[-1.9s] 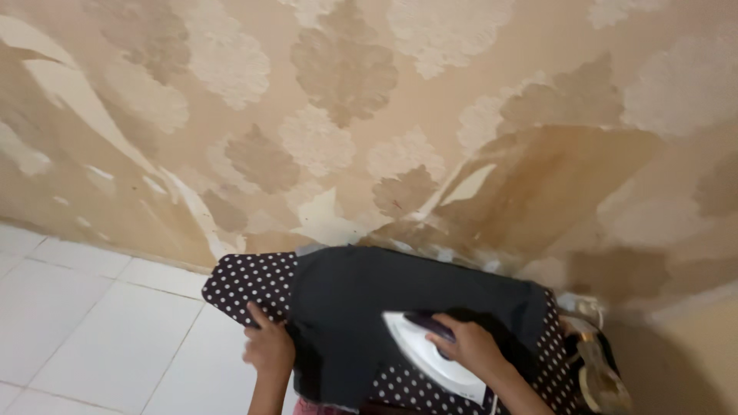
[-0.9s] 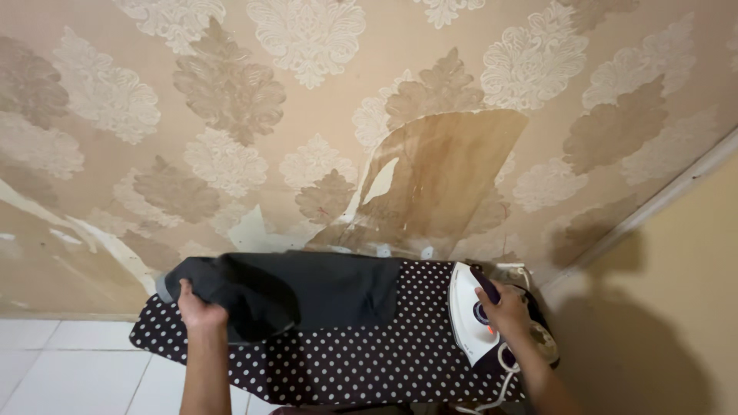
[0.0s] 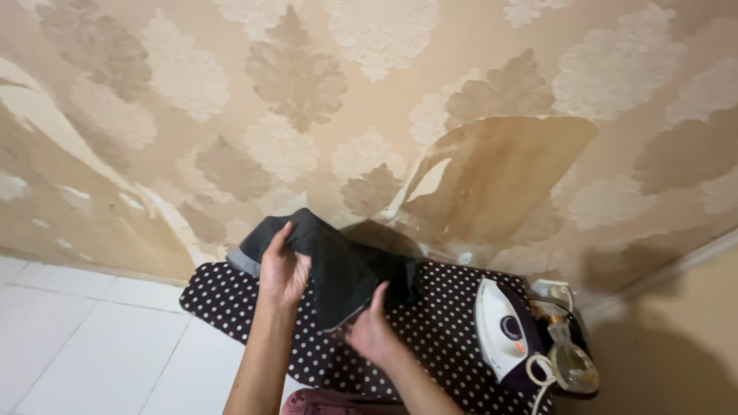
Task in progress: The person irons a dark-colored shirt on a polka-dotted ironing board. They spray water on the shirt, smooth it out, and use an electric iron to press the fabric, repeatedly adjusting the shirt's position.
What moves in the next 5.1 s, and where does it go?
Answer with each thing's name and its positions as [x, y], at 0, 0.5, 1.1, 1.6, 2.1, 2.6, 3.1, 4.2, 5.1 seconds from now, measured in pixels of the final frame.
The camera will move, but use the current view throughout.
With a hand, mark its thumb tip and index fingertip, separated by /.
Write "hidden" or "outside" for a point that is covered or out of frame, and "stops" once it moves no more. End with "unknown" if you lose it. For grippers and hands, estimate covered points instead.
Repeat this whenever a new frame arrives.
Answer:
dark gray shirt: [323, 265] [258, 211] [314, 319] [301, 306] [301, 294] [311, 299] stops
left hand: [286, 227]/[301, 221] [188, 243]/[200, 221] [292, 351]/[290, 338] [346, 282]/[338, 283] [361, 244]/[351, 225] [378, 287]/[379, 280] [360, 386]/[358, 369] [409, 300]/[407, 291] [386, 337]/[378, 307]
right hand: [378, 286]/[332, 297] [357, 157]/[338, 150] [396, 328]/[397, 328] [405, 332]/[404, 335] [413, 333]/[415, 335] [416, 355]/[434, 350] [422, 359]/[424, 364] [423, 358]/[426, 369] [389, 317]/[390, 297]

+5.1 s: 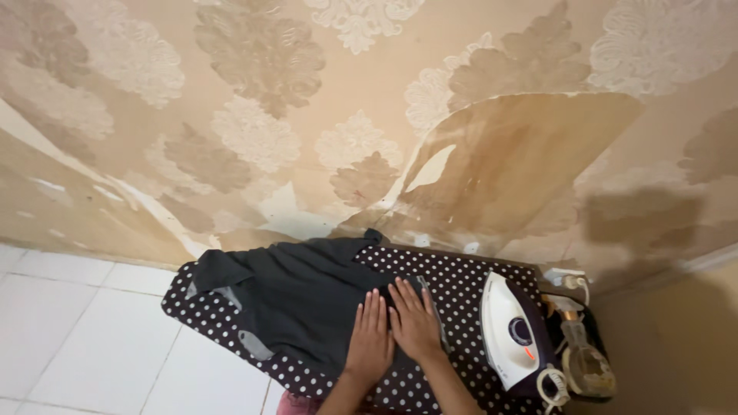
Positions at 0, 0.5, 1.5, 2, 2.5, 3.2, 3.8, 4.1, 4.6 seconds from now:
white and purple electric iron: [514, 332] [514, 332] [510, 325] [444, 344] [385, 323] [373, 338] [362, 341] [365, 358] [395, 329]
left hand: [389, 331]/[380, 299] [394, 346]/[378, 310] [394, 343]/[377, 307] [380, 340]/[369, 310] [361, 348]/[351, 316] [349, 331]/[350, 310] [345, 330]/[348, 314] [347, 324]/[348, 312] [344, 322]/[346, 310]
right hand: [392, 309]/[393, 286] [380, 280]/[380, 267] [515, 306]/[533, 279] [451, 315]/[449, 280] [393, 293]/[394, 265] [384, 313]/[387, 280] [373, 319]/[383, 285] [374, 333]/[380, 296] [405, 305]/[396, 273]

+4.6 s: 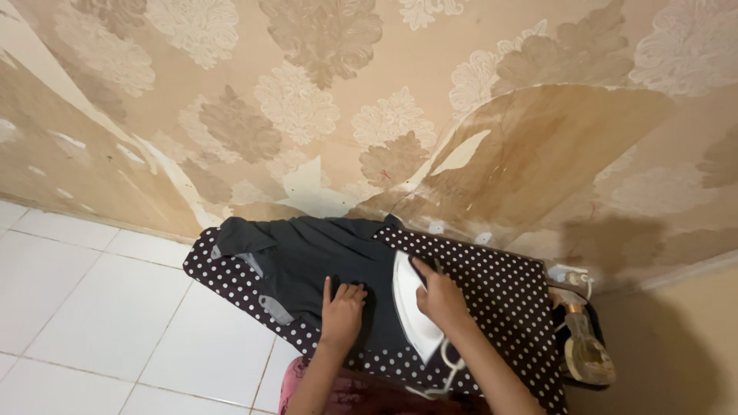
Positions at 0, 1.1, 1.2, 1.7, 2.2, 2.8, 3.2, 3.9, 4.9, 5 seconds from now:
dark gray shirt: [323, 267] [323, 267] [323, 267] [323, 267] [323, 267] [323, 267] [323, 267] [323, 267] [346, 273] [344, 276]
white and purple electric iron: [421, 305] [451, 310] [452, 313] [420, 330] [433, 325] [441, 283] [438, 313] [483, 299] [518, 306] [518, 306]
left hand: [360, 301]/[363, 290] [354, 309]/[362, 292] [354, 309]/[362, 293] [347, 313]/[361, 293] [348, 313]/[361, 293] [348, 314]/[360, 293] [347, 314]/[360, 293] [347, 315]/[359, 294] [330, 298]/[337, 279] [299, 288]/[297, 268]
right hand: [423, 289]/[416, 258] [459, 295]/[448, 279] [464, 304]/[448, 292] [431, 317]/[424, 315] [444, 316]/[432, 313] [454, 264]/[450, 258] [448, 298]/[438, 297] [497, 281]/[498, 272] [424, 322]/[446, 321] [426, 322]/[443, 321]

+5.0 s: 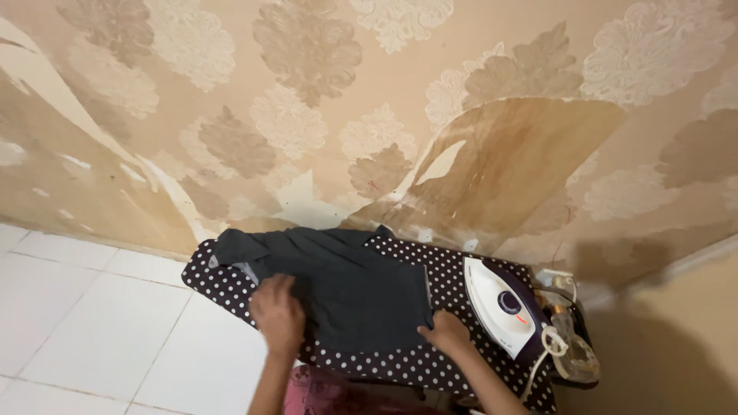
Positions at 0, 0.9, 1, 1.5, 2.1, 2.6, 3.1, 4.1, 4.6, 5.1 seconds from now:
dark gray shirt: [334, 286] [340, 284] [348, 290] [358, 294] [356, 291] [358, 289] [358, 293] [331, 290] [316, 277] [346, 295]
left hand: [291, 299]/[288, 280] [373, 339]/[365, 337] [394, 357]/[381, 355] [310, 280]/[308, 277] [300, 301]/[298, 301] [373, 328]/[378, 336] [297, 273]/[262, 254] [199, 270]/[221, 259] [177, 279]/[191, 260] [221, 348]/[224, 342]
right hand: [418, 330]/[435, 329] [411, 295]/[429, 304] [412, 301]/[415, 293] [420, 299]/[423, 296] [417, 269]/[431, 258] [415, 271]/[440, 247] [420, 282]/[429, 276] [400, 304]/[430, 321] [415, 264]/[411, 261] [477, 268]/[480, 259]

